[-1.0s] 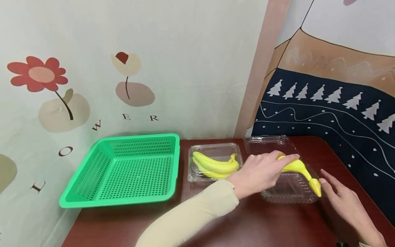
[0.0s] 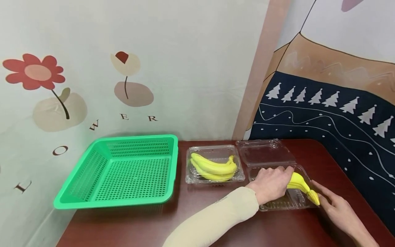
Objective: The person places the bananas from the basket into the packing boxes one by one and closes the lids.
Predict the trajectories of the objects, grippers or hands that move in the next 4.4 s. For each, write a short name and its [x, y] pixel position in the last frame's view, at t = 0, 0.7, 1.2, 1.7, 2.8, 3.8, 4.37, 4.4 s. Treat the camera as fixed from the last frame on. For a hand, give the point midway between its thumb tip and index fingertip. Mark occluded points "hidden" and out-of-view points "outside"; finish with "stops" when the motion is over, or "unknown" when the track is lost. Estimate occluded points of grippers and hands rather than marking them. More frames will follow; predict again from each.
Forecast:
bunch of yellow bananas: [293, 181] [289, 183] [287, 184] [287, 189] stops
clear plastic clamshell box: [276, 178] [276, 178] [276, 178] [276, 178] [276, 178] [286, 180] [287, 176] [287, 177]
left hand: [283, 182] [284, 179] [283, 176] [270, 183] [265, 184] [255, 172] [253, 165] [253, 164]
right hand: [310, 187] [308, 188] [309, 188] [305, 174] [307, 172] [296, 159] [303, 155] [303, 155]

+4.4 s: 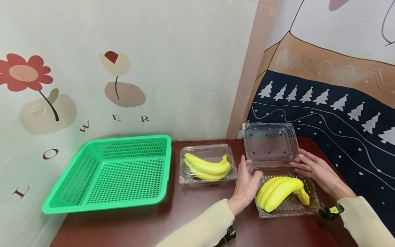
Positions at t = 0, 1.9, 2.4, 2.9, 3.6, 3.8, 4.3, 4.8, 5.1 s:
clear plastic clamshell box: [278, 175] [285, 184] [283, 187] stops
left hand: [246, 163] [249, 170] [254, 186] [256, 197] [252, 196] [252, 194] [253, 196] [249, 195] [246, 194]
right hand: [295, 153] [317, 169] unknown

